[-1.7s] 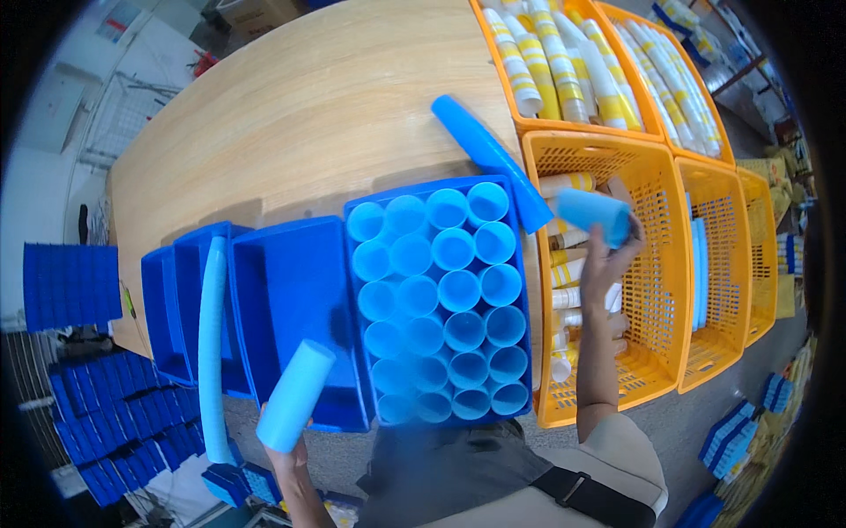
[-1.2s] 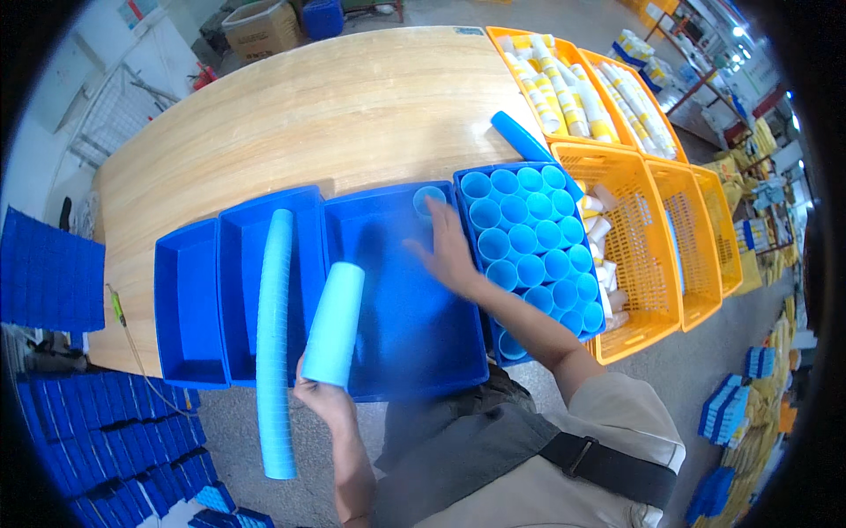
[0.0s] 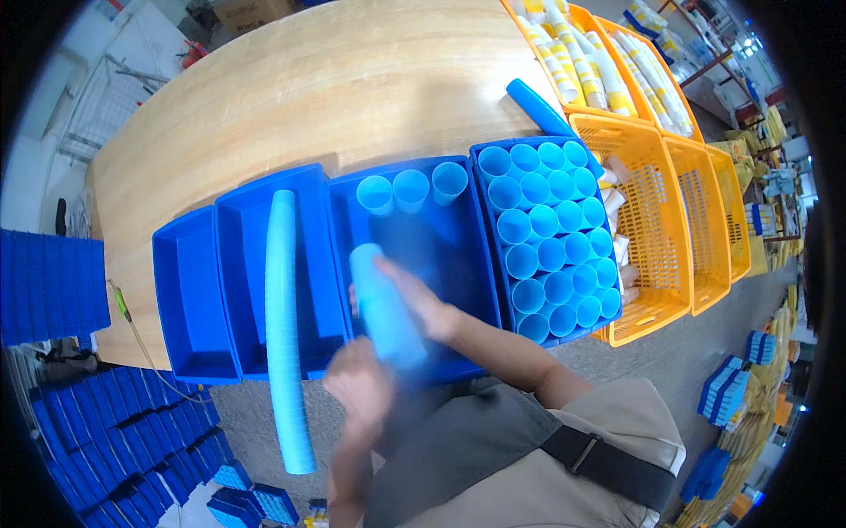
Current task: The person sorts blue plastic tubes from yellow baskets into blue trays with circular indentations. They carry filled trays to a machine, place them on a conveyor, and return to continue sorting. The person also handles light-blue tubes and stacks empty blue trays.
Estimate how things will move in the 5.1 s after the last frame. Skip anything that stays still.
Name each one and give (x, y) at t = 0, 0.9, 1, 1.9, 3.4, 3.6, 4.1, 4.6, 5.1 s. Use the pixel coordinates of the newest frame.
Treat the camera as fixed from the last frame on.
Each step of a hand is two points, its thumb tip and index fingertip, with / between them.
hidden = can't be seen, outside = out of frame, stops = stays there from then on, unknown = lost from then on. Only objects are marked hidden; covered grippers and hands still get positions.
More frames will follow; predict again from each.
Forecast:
long stack of light-blue cups: (283, 333) (283, 333) (283, 333) (287, 329) (325, 394) (338, 403) (357, 402) (374, 406) (359, 416)
short stack of light-blue cups: (386, 306) (400, 294) (411, 306) hidden hidden hidden hidden hidden hidden
left hand: (378, 349)/(371, 360) (384, 323)/(378, 346) (398, 340)/(388, 364) (291, 240)/(256, 219) (344, 329)/(377, 332) (344, 332)/(375, 331) (347, 319)/(380, 325) (384, 318)/(416, 331) (349, 332)/(390, 345)
right hand: (381, 261)/(356, 284) (401, 252)/(377, 269) (407, 238)/(383, 256) (417, 307)/(400, 301) (349, 273)/(348, 275) (356, 275)/(349, 286) (380, 266)/(363, 279) (430, 276)/(400, 293) (399, 284)/(368, 299)

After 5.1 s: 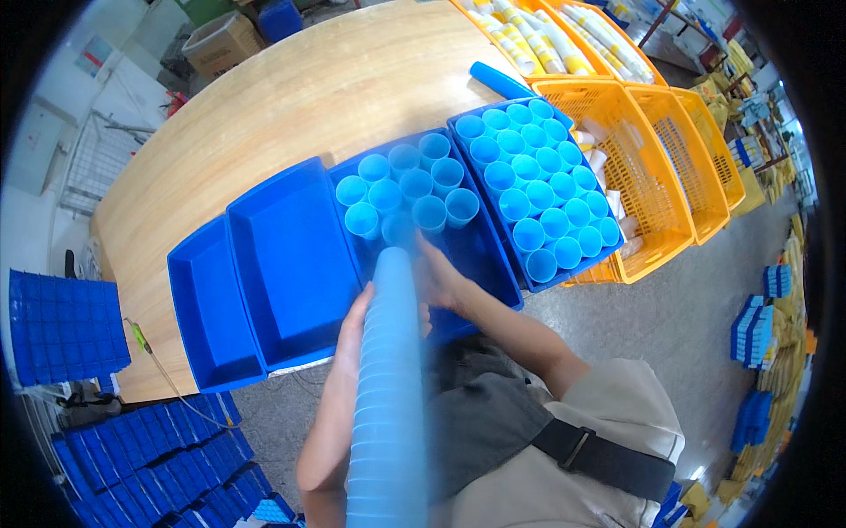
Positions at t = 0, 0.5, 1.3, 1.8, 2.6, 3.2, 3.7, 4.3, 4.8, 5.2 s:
long stack of light-blue cups: (390, 389) (397, 394) (387, 417) (393, 413) (371, 421) (376, 424) (371, 433) (360, 422) (351, 413) (357, 423)
light-blue plastic cup: hidden (444, 259) (472, 232) stops
left hand: (366, 284)/(408, 296) (388, 301)/(427, 311) (370, 341)/(413, 351) (393, 338)/(434, 346) (359, 364)/(397, 364) (392, 370)/(417, 381) (385, 380)/(405, 383) (344, 396)/(369, 381) (330, 383)/(354, 371) (347, 390)/(371, 373)
right hand: (407, 240)/(381, 264) (454, 236)/(427, 250) (414, 286)/(396, 304) (494, 270)/(457, 287) (445, 276)/(419, 283) (459, 338)/(449, 309) (433, 360)/(409, 346) (415, 355)/(398, 314) (499, 292)/(491, 274) (401, 356)/(357, 344)

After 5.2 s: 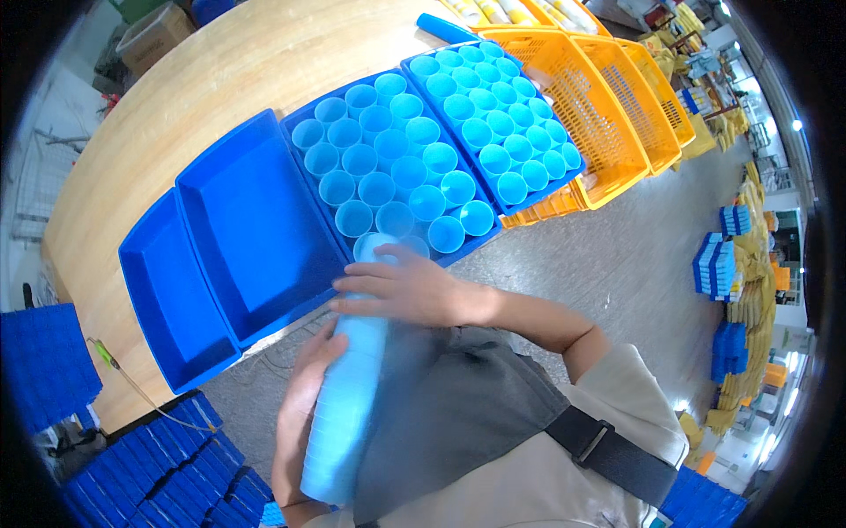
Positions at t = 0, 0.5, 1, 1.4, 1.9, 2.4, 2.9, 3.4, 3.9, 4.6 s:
blue plastic tray: (389, 174) (389, 174) (390, 169) (414, 155) (444, 136) (464, 156) (330, 486) outside outside outside
blue tray full of cups: (494, 123) (494, 123) (490, 127) (483, 125) (494, 188) (501, 262) (321, 509) hidden hidden outside
long stack of light-blue cups: (346, 389) (264, 284) (259, 208) (259, 208) (259, 208) (259, 208) hidden hidden hidden hidden
light-blue plastic cup: (390, 87) (390, 87) (394, 80) (406, 24) hidden hidden hidden hidden hidden hidden
left hand: (338, 336)/(357, 319) (287, 299)/(281, 284) (402, 262)/(388, 260) (456, 303)/(429, 297) (414, 242)/(383, 263) (453, 221)/(402, 201) outside/(326, 515) outside outside (304, 518)/(311, 516)
right hand: (387, 292)/(340, 281) (377, 304)/(353, 264) (527, 104)/(542, 83) (514, 113)/(514, 96) (510, 84)/(482, 86) (530, 94)/(522, 77) (332, 463)/(306, 421) outside outside (268, 525)/(269, 521)

